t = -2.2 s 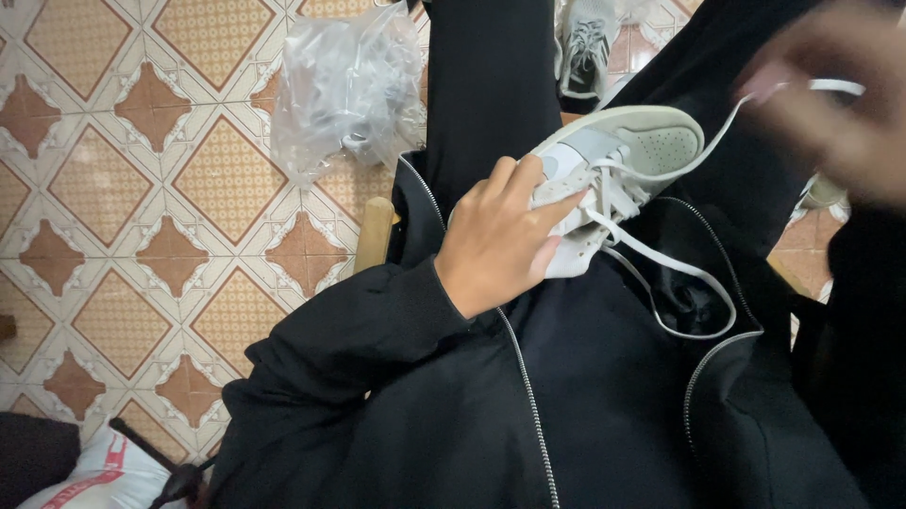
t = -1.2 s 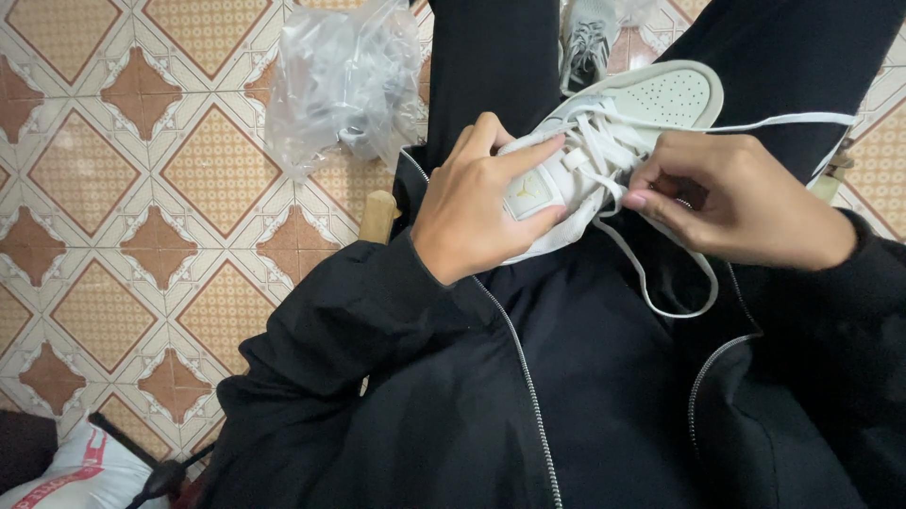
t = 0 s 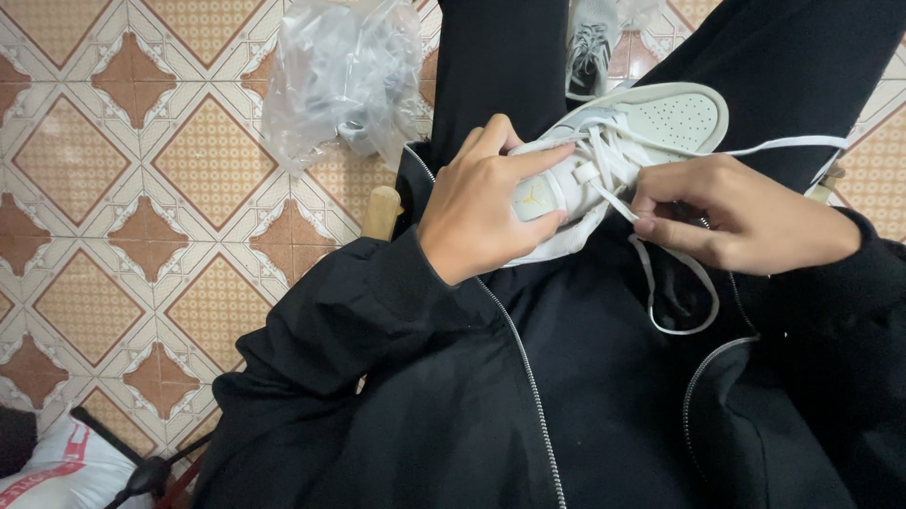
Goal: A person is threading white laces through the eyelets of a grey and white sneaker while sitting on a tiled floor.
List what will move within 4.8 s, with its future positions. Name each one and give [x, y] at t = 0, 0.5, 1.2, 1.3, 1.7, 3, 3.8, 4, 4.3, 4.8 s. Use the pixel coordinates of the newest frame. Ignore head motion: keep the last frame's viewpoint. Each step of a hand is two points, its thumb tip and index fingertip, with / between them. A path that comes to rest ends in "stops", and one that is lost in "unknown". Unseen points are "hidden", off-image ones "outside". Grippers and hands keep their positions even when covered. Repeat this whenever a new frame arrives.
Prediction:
white shoelace: [626, 209] [618, 191] [618, 205] [615, 212] [618, 219] [591, 185] stops
left hand: [556, 212]/[569, 150] [548, 205]/[561, 170] [551, 197]/[561, 173] [552, 196]/[559, 172] [554, 195]/[559, 174] [553, 203]/[557, 177] [554, 203]/[560, 178] [563, 196]/[555, 180] [571, 186]/[558, 177] [562, 183]/[546, 186]
right hand: [646, 230]/[661, 242] [636, 199]/[644, 210] [654, 213]/[664, 239] [643, 225]/[660, 246] [651, 238]/[673, 251] [600, 209]/[611, 218] [599, 220]/[611, 217] [600, 223]/[612, 217] [607, 217]/[616, 212] [606, 222]/[606, 218]

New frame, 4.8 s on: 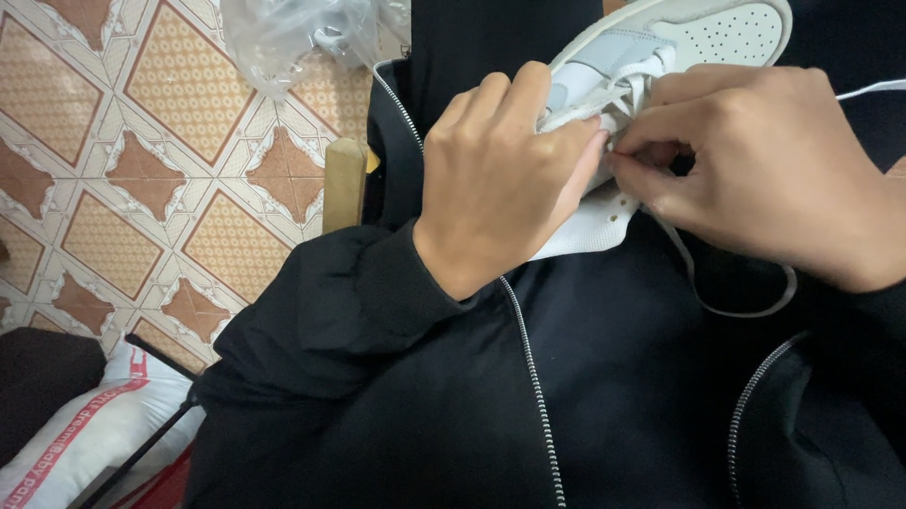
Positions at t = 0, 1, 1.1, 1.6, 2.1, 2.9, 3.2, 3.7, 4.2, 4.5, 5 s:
grey and white sneaker: [623, 88] [616, 94] [616, 96] [609, 96] [605, 92] [603, 81] [617, 96] [618, 87] [610, 81] stops
white shoelace: [628, 102] [636, 97] [635, 99] [634, 94] [630, 96] [627, 75] [639, 108] [624, 100] [622, 79] [620, 86] [629, 161]
left hand: [586, 119]/[563, 126] [521, 202]/[592, 124] [518, 189]/[587, 125] [515, 179]/[576, 127] [537, 180]/[570, 138] [591, 160]/[575, 115] [577, 148]/[579, 114] [577, 148]/[584, 107] [566, 151]/[578, 89] [567, 156]/[570, 100] [571, 172]/[572, 116]
right hand: [650, 162]/[650, 155] [646, 147]/[641, 128] [638, 143]/[641, 126] [632, 146]/[630, 124] [638, 152]/[636, 140] [630, 142]/[633, 117] [657, 149]/[657, 121] [652, 145]/[646, 125] [639, 131]/[624, 104] [625, 143]/[607, 113] [622, 142]/[620, 134]

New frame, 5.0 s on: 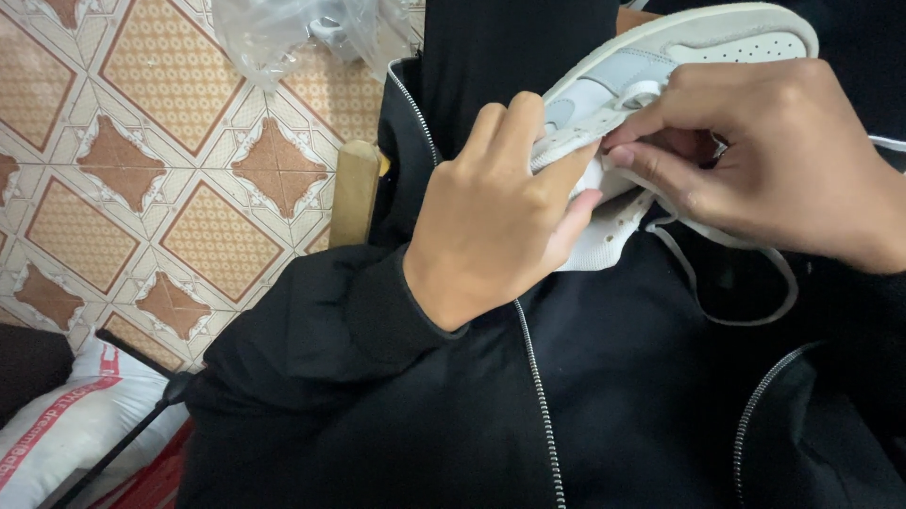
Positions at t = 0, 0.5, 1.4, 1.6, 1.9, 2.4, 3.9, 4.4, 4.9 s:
grey and white sneaker: [626, 102] [634, 131] [643, 128] [649, 128] [646, 134] [648, 134] [656, 78] [654, 76] [671, 68]
white shoelace: [640, 177] [654, 177] [643, 159] [640, 167] [661, 170] [692, 175] [650, 93] [673, 88] [707, 92]
left hand: [581, 188]/[586, 132] [586, 195]/[597, 150] [584, 171]/[601, 139] [581, 172]/[602, 135] [573, 169]/[596, 130] [576, 162]/[592, 112] [589, 164]/[620, 101] [582, 167]/[616, 110] [586, 159]/[635, 91]
right hand: [633, 157]/[632, 149] [665, 98]/[682, 93] [652, 210]/[674, 202] [657, 203]/[681, 203] unknown

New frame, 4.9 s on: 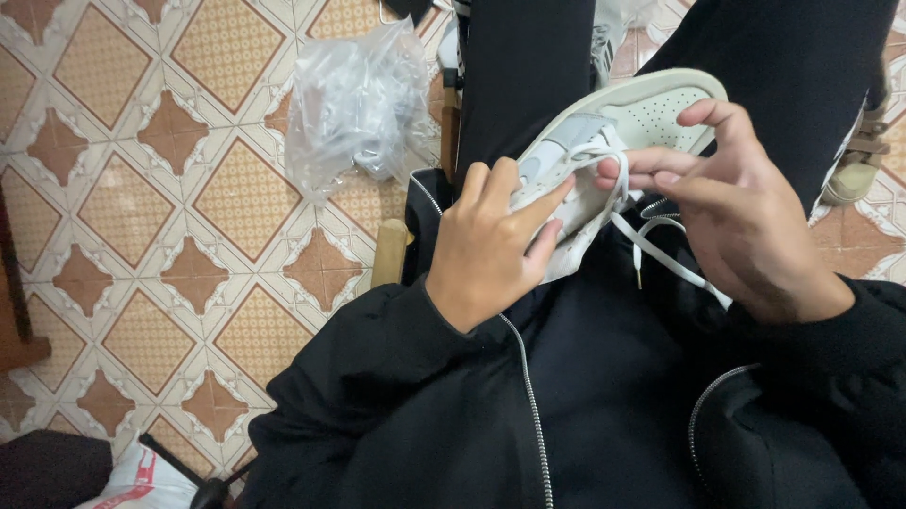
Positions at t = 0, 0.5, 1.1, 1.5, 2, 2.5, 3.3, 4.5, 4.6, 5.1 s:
grey and white sneaker: [592, 163] [597, 164] [597, 167] [600, 157] [588, 169] [600, 164] [596, 177] [598, 160] [597, 161] [608, 175]
white shoelace: [620, 177] [619, 177] [603, 181] [613, 166] [624, 153] [619, 181] [633, 134] [626, 141] [626, 139] [636, 108]
left hand: [548, 221]/[572, 176] [550, 220]/[570, 170] [569, 227]/[580, 176] [587, 258]/[584, 179] [583, 258]/[589, 179] [578, 257]/[582, 174] [552, 243]/[588, 177] [552, 242]/[588, 175] [551, 244]/[589, 178] [548, 248]/[597, 203]
right hand: [673, 183]/[689, 116] [651, 202]/[631, 143] [622, 216]/[620, 193] [630, 178]/[631, 178] [650, 76]/[642, 12] [645, 237]/[619, 149] [639, 58]/[722, 17] [632, 180]/[703, 123] [633, 169]/[707, 114] outside

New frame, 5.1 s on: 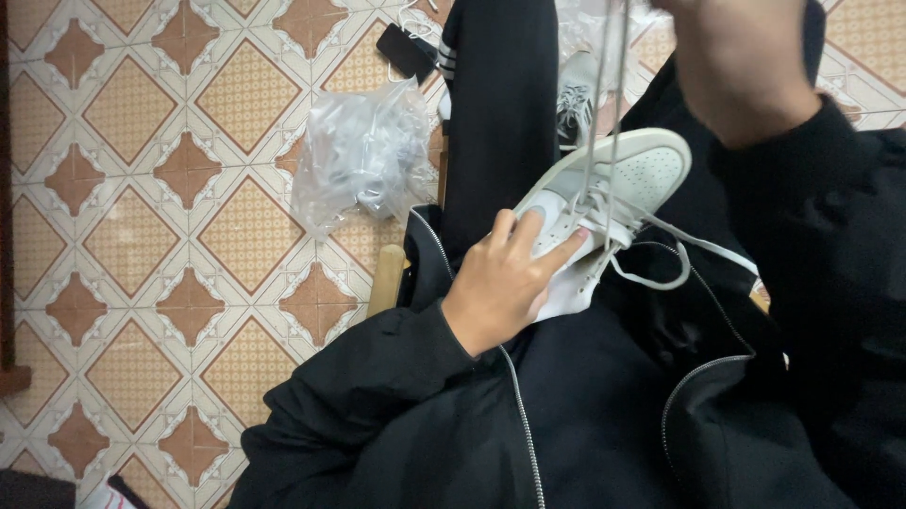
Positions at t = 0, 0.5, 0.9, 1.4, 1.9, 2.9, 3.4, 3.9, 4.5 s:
grey and white sneaker: [587, 212] [591, 213] [588, 218] [587, 216] [587, 225] [562, 253] [555, 240] [583, 223] [598, 225]
white shoelace: [606, 156] [590, 200] [590, 211] [595, 206] [598, 176] [479, 145] [546, 179] [602, 207] [629, 218]
left hand: [537, 275]/[578, 235] [547, 276]/[583, 226] [547, 279]/[584, 229] [549, 280]/[584, 231] [540, 276]/[581, 239] [566, 291]/[575, 273] [582, 301]/[592, 282] [554, 291]/[585, 282] [554, 283]/[592, 269]
right hand: [658, 5]/outside [612, 243]/[638, 192] [613, 249]/[633, 194] [616, 231]/[645, 190] [599, 75]/[630, 36] [497, 160]/[531, 157] unknown

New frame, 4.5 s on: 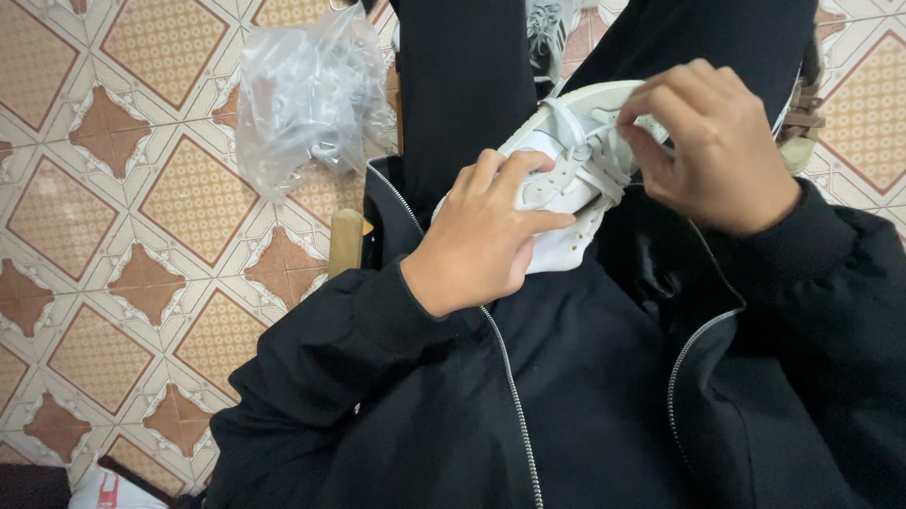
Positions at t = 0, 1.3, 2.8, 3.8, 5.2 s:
grey and white sneaker: [569, 170] [571, 159] [594, 152] [593, 203] [566, 186]
white shoelace: [602, 158] [586, 135] [711, 189] [706, 134] [651, 225]
left hand: [524, 237]/[564, 219] [522, 235]/[555, 192] [515, 220]/[539, 171] [526, 246]/[534, 204] [517, 234]/[529, 184]
right hand: [640, 122]/[638, 123] [595, 144]/[608, 159] outside/[843, 264] outside [691, 282]/[698, 285]

